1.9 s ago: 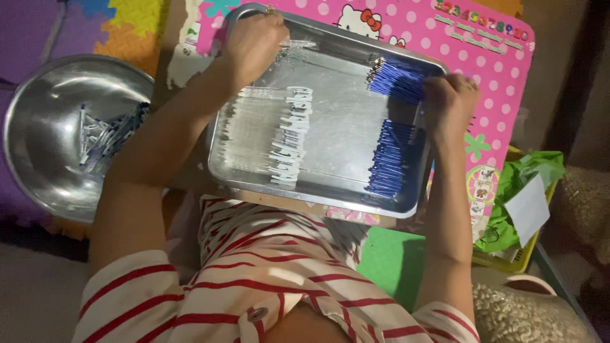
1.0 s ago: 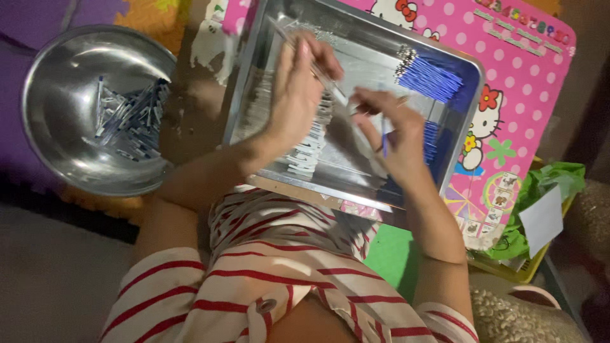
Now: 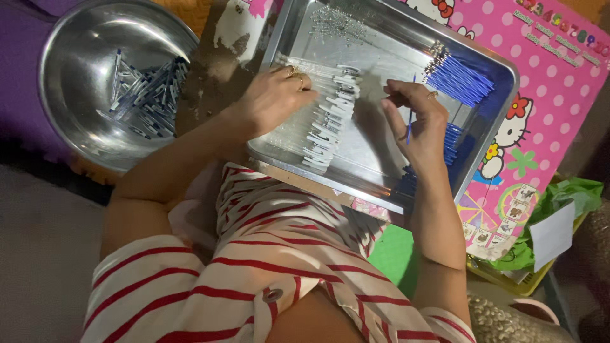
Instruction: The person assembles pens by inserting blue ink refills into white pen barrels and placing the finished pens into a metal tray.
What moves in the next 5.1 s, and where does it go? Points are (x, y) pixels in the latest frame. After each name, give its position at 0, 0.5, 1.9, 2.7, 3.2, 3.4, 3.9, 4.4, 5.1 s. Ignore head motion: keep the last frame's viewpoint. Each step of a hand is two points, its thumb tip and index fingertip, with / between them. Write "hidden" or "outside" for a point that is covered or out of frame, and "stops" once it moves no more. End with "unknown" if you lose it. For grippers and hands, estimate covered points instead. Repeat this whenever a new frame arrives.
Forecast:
blue ink refill: (411, 114) (454, 97) (439, 103) (402, 147) (434, 138) (464, 133) (472, 145) (485, 164) (431, 189)
clear and white pen barrel: hidden hidden hidden (335, 112) (354, 105) (390, 136) (366, 115) (369, 126) (368, 141)
blue pen plunger: hidden hidden hidden hidden (385, 117) (385, 104) (384, 66) (378, 66) (379, 99)
left hand: (299, 101)/(318, 92) (167, 45)/(169, 38) (132, 116)/(135, 120) (319, 82)/(312, 99) (308, 84)/(331, 74) (347, 158)/(370, 142) (366, 133)/(379, 104) (365, 145)/(372, 86) (362, 157)/(371, 107)
right hand: (384, 101)/(389, 85) (445, 85)/(426, 67) (427, 87)/(407, 84) (362, 141)/(363, 109) (394, 123)/(396, 109) (433, 106)/(427, 101) (434, 115)/(417, 95) (428, 163)/(449, 156) (376, 160)/(395, 165)

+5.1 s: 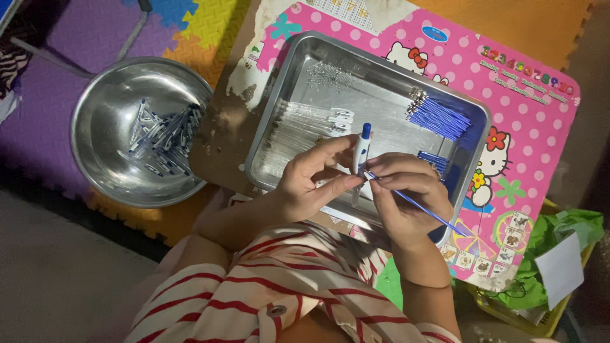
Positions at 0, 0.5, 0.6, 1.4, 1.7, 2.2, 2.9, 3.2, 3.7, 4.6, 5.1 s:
blue ink refill: (415, 203) (412, 212) (419, 211) (447, 179) (436, 175) (440, 175) (438, 179) (438, 182) (433, 180) (434, 184) (420, 196)
clear and white pen barrel: (359, 166) (358, 171) (359, 172) (365, 205) (361, 205) (361, 204) (360, 205) (359, 205) (359, 206) (358, 206) (357, 200)
blue pen plunger: (366, 131) (362, 121) (364, 120) (397, 170) (396, 168) (394, 165) (393, 165) (393, 166) (394, 168) (392, 167) (387, 164)
left hand: (355, 180)/(360, 137) (356, 182)/(362, 136) (356, 184)/(363, 137) (359, 219)/(376, 186) (358, 220)/(374, 183) (355, 216)/(371, 182) (352, 217)/(369, 183) (350, 219)/(367, 183) (349, 220)/(371, 191) (350, 221)/(370, 187) (351, 216)/(365, 179)
right hand: (366, 180)/(383, 184) (364, 181)/(378, 186) (376, 182)/(387, 184) (404, 155)/(398, 157) (395, 158)/(392, 161) (401, 156)/(392, 158) (397, 164)/(387, 164) (398, 165)/(385, 164) (396, 166)/(389, 165) (396, 163)/(394, 161) (396, 168)/(384, 159)

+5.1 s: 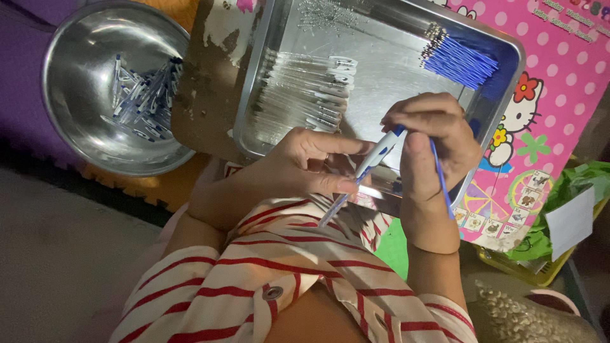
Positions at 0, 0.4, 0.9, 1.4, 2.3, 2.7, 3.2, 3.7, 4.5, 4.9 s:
blue ink refill: (439, 171) (405, 160) (441, 182) (394, 162) (449, 140) (559, 202) (448, 199) (409, 221) (397, 232) (463, 157)
clear and white pen barrel: (360, 175) (362, 140) (358, 154) (362, 135) (360, 162) (355, 146) (356, 150) (353, 151) (350, 139) (376, 174)
blue pen plunger: (398, 131) (388, 97) (384, 110) (377, 108) (399, 118) (380, 90) (374, 102) (363, 110) (360, 97) (413, 137)
left hand: (353, 194)/(370, 148) (355, 159)/(365, 123) (356, 168)/(367, 152) (348, 144)/(354, 118) (356, 174)/(373, 146) (351, 167)/(366, 135) (353, 170)/(363, 137) (349, 164)/(356, 135) (350, 154)/(355, 129) (370, 189)/(385, 163)
right hand: (411, 138)/(395, 124) (353, 149)/(384, 82) (412, 135)/(387, 103) (344, 139)/(351, 106) (417, 114)/(411, 105) (518, 176)/(446, 142) (385, 169)/(396, 170) (359, 178)/(369, 177) (364, 165)/(364, 166) (433, 144)/(415, 122)

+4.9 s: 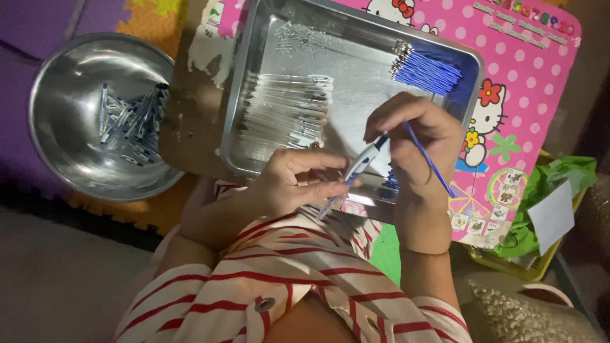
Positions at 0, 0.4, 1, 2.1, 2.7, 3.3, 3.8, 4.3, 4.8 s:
blue ink refill: (426, 155) (438, 157) (503, 170) (423, 175) (384, 164) (394, 175) (406, 184) (411, 153) (449, 103)
clear and white pen barrel: (352, 177) (350, 182) (324, 180) (335, 177) (315, 142) (278, 118) (316, 143) (335, 74) (346, 33)
blue pen plunger: (381, 141) (383, 141) (457, 112) (428, 115) hidden hidden hidden hidden hidden
blue ink refill: hidden hidden hidden hidden (325, 141) (349, 146) (358, 148) (381, 105) (437, 53)
left hand: (348, 192)/(360, 166) (342, 196)/(357, 172) (325, 186)/(340, 177) (331, 181)/(346, 155) (310, 156)/(317, 126) (272, 113)/(281, 105) (335, 145)/(341, 139) (333, 79)/(334, 91) (322, 34)/(335, 32)
right hand: (397, 145)/(382, 127) (394, 131)/(380, 131) (466, 125)/(474, 109) (412, 143)/(420, 125) (356, 144)/(351, 136) (362, 152)/(362, 146) (374, 150)/(374, 150) (412, 119)/(405, 115) (460, 70)/(456, 66)

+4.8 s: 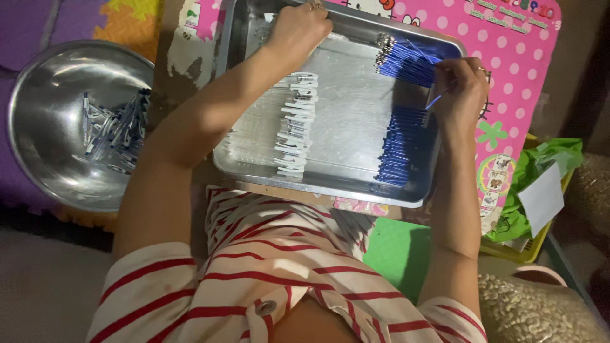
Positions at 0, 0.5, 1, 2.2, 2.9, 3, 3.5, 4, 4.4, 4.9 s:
blue ink refill: (434, 101) (419, 95) (396, 120) (327, 139) (338, 124) (333, 117) (374, 96) (388, 136) (396, 143) (381, 154)
clear and white pen barrel: (329, 35) (314, 51) (288, 81) (273, 110) hidden hidden hidden hidden hidden hidden
clear and white pen barrel: hidden hidden hidden hidden hidden hidden (247, 117) (336, 138) (343, 151) (324, 157)
blue pen plunger: hidden hidden hidden hidden hidden hidden hidden (351, 107) (361, 115) (333, 111)
left hand: (305, 37)/(318, 35) (315, 6)/outside (270, 59)/(262, 53) (147, 145)/(141, 145) (136, 152)/(140, 150) (106, 143)/(108, 144) (260, 141)/(260, 123) (322, 176)/(332, 142) (330, 173)/(346, 148) (324, 166)/(334, 143)
right hand: (443, 68)/(438, 64) (432, 66)/(432, 61) (375, 85)/(372, 80) (297, 126)/(301, 115) (322, 105)/(317, 89) (335, 98)/(324, 85) (349, 95)/(337, 103) (349, 124)/(344, 114) (350, 138)/(351, 132) (373, 112)/(358, 103)

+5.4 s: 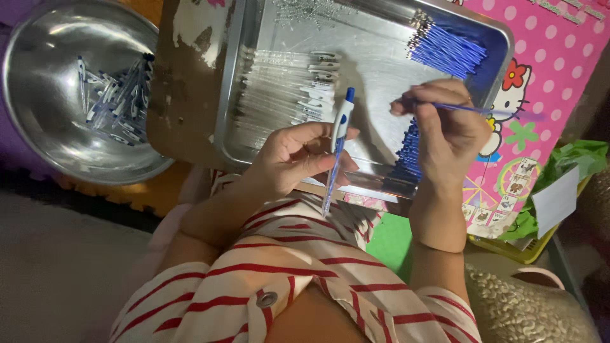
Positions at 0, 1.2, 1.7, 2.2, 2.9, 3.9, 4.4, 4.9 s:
blue ink refill: (472, 109) (404, 237) (369, 251) (442, 185) (450, 160) (462, 149) (443, 125) hidden
clear and white pen barrel: (337, 152) (340, 170) (335, 159) (348, 180) (349, 198) (325, 170) stops
blue pen plunger: (350, 94) (347, 145) (341, 127) (376, 138) (390, 155) (459, 97) hidden hidden
left hand: (336, 162)/(353, 138) (333, 175)/(335, 162) (332, 164)/(331, 146) (343, 193)/(358, 176) (344, 205)/(363, 192) (324, 173)/(338, 166) (320, 170)/(334, 164) (321, 173)/(338, 158)
right hand: (416, 106)/(415, 95) (349, 183)/(356, 190) (335, 185)/(337, 182) (427, 147)/(403, 124) (406, 137)/(398, 137) (476, 102)/(471, 97) (457, 93)/(452, 87) (425, 102)/(429, 83)

